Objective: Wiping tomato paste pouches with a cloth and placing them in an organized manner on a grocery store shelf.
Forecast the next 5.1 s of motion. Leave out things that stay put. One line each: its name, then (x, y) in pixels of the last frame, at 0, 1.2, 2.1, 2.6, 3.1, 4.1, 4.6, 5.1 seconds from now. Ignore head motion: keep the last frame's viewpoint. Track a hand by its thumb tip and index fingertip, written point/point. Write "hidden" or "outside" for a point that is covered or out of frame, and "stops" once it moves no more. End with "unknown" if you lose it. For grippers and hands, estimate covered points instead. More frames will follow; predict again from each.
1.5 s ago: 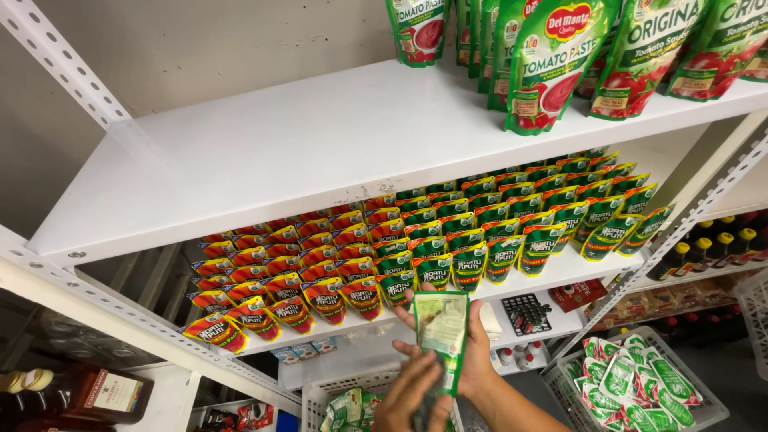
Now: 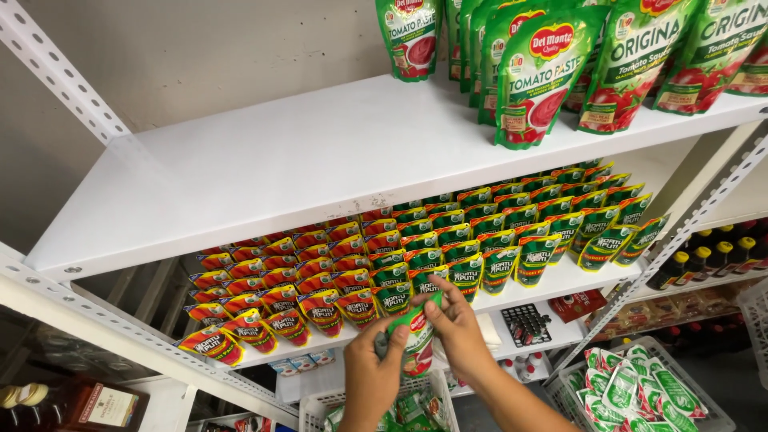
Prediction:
green tomato paste pouch: (414, 338) (423, 345) (443, 309) (382, 99) (385, 101) (409, 43) (410, 41) (414, 36)
dark gray cloth: (383, 344) (387, 333) (361, 280) (315, 64) (333, 127) (375, 107) (380, 105) (384, 104)
left hand: (406, 324)/(405, 321) (412, 316)/(398, 312) (413, 283)/(393, 282) (362, 60)/(336, 80) (373, 137)/(368, 120) (399, 77)/(384, 68) (398, 74)/(384, 67) (393, 71)/(385, 66)
right hand: (429, 303)/(430, 277) (422, 318)/(422, 312) (463, 260)/(444, 270) (407, 43)/(391, 61) (412, 111)/(433, 87) (414, 106)/(422, 94) (410, 110)/(418, 99) (408, 109)/(417, 100)

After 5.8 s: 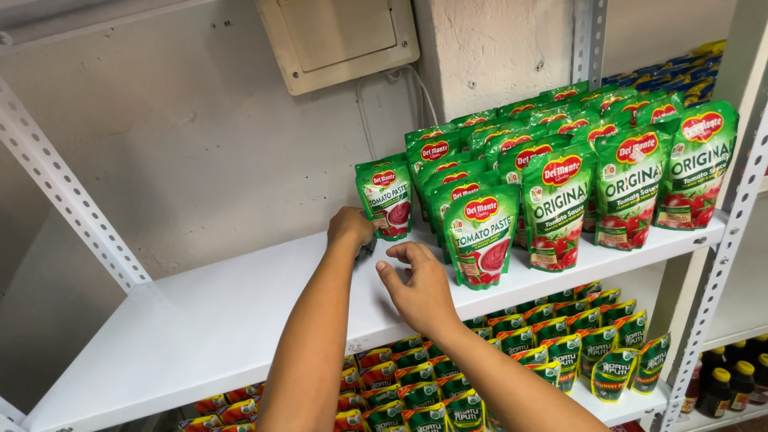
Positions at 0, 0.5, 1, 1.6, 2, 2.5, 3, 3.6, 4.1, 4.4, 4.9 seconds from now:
dark gray cloth: (367, 246) (329, 308) outside outside outside outside outside outside outside outside outside
left hand: (379, 224)/(370, 220) (346, 302)/(340, 285) outside outside outside outside outside outside outside outside outside
right hand: (381, 264)/(390, 253) (387, 304)/(387, 288) outside outside outside outside outside outside outside outside outside/(394, 430)

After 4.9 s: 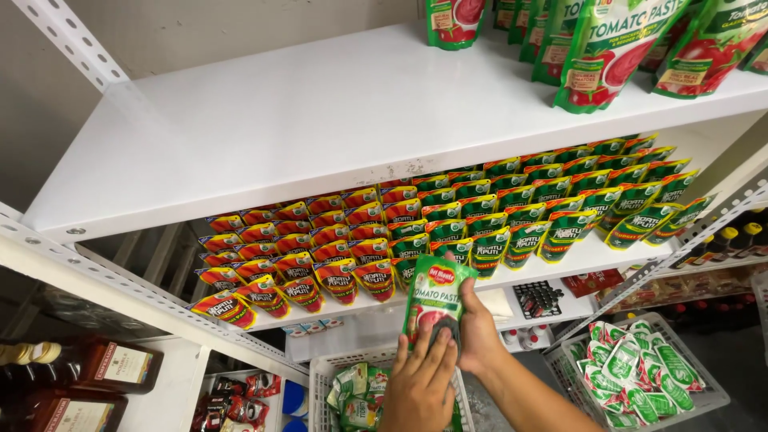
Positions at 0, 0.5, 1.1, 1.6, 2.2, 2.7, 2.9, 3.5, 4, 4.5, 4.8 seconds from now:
green tomato paste pouch: (436, 305) (431, 305) (423, 313) (432, 314) (418, 313) (437, 319) (439, 328) (410, 337) (415, 308) (410, 307) (397, 340)
dark gray cloth: (445, 334) (402, 296) (390, 349) (432, 365) (436, 302) (418, 334) (417, 347) (378, 366) (386, 382) (372, 370) (347, 343)
left hand: (448, 384)/(451, 343) (410, 330)/(398, 296) (408, 336)/(404, 333) (431, 381)/(426, 359) (450, 334)/(432, 294) (430, 355)/(410, 316) (418, 363)/(404, 321) (383, 334)/(396, 329) (402, 366)/(384, 355) (402, 366)/(378, 359) (365, 337)/(357, 311)
right hand: (470, 278)/(443, 259) (468, 279)/(438, 254) (462, 284)/(423, 271) (463, 295)/(452, 267) (484, 318)/(421, 290) (475, 286)/(443, 252) (455, 291)/(410, 262) (419, 303)/(399, 304) (447, 279)/(410, 285) (435, 277)/(402, 283) (409, 309)/(391, 313)

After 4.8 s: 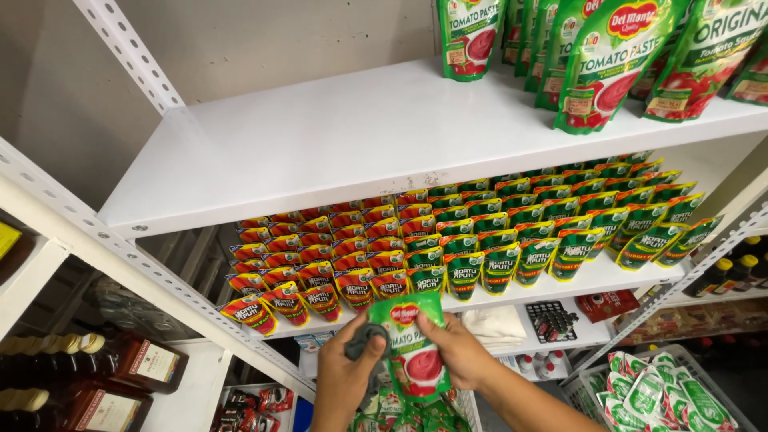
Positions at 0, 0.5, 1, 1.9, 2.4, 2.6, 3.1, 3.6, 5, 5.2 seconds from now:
green tomato paste pouch: (412, 343) (418, 358) (421, 363) (408, 355) (412, 342) (427, 332) (462, 168) (448, 85) (479, 31) (478, 28)
dark gray cloth: (365, 342) (372, 351) (372, 352) (366, 346) (372, 358) (375, 353) (384, 188) (393, 128) hidden hidden
left hand: (382, 335)/(375, 314) (398, 335)/(396, 334) (398, 337)/(398, 338) (397, 339)/(388, 336) (387, 329)/(390, 337) (401, 331)/(397, 324) (428, 152)/(405, 170) (426, 80)/(411, 82) (467, 73)/(445, 71) (467, 69)/(445, 69)
right hand: (424, 313)/(406, 318) (416, 336)/(412, 340) (410, 349)/(407, 326) (415, 339)/(410, 344) (436, 315)/(423, 328) (446, 302)/(429, 302) (508, 116)/(480, 136) (486, 52)/(485, 47) (470, 67)/(471, 45) (470, 67)/(478, 44)

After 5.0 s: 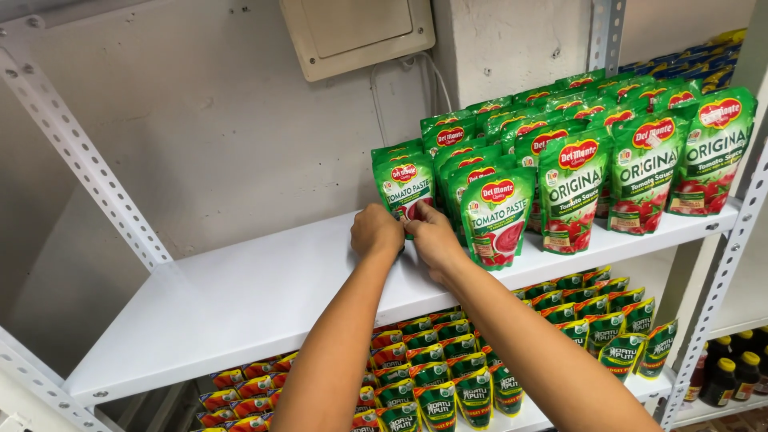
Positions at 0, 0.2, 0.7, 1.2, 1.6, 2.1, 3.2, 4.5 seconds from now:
green tomato paste pouch: (407, 192) (406, 189) (406, 189) (404, 215) stops
dark gray cloth: hidden hidden hidden (377, 257) outside outside outside outside
left hand: (404, 222)/(387, 221) (403, 219)/(386, 220) (404, 218)/(388, 219) (394, 252)/(375, 241) outside outside outside outside
right hand: (402, 220)/(405, 200) (403, 219)/(411, 198) (406, 215)/(412, 196) (407, 271)/(407, 232) outside outside outside outside

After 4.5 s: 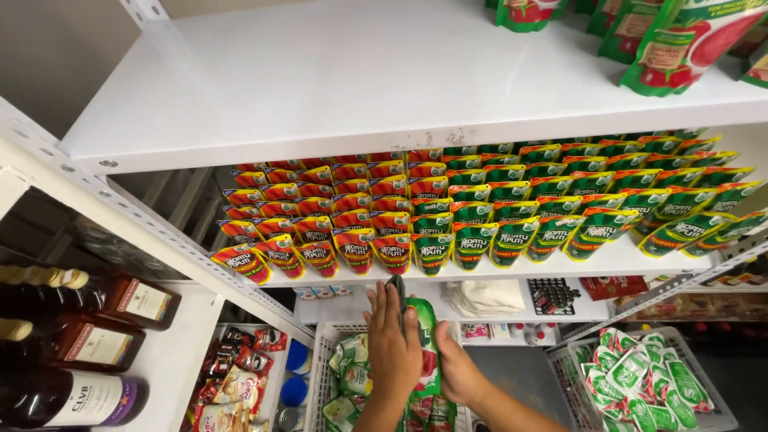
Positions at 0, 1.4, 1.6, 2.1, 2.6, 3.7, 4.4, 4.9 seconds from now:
green tomato paste pouch: (424, 346) (441, 306) (423, 292) (440, 292) (438, 292) (405, 318) (407, 335) (400, 324)
dark gray cloth: (396, 294) (418, 293) (457, 297) (434, 289) (387, 330) (369, 350) hidden hidden
left hand: (410, 311)/(389, 286) (424, 329)/(406, 296) (463, 343)/(462, 298) (442, 320)/(426, 284) (385, 347)/(390, 324) (381, 324)/(384, 329) (394, 304)/(390, 298) (378, 297)/(382, 308)
right hand: (447, 323)/(408, 315) (466, 271)/(412, 260) (456, 281)/(411, 262) (474, 278)/(424, 256) (496, 260)/(440, 235) (418, 285)/(405, 287) (407, 301)/(404, 293) (414, 289)/(403, 300)

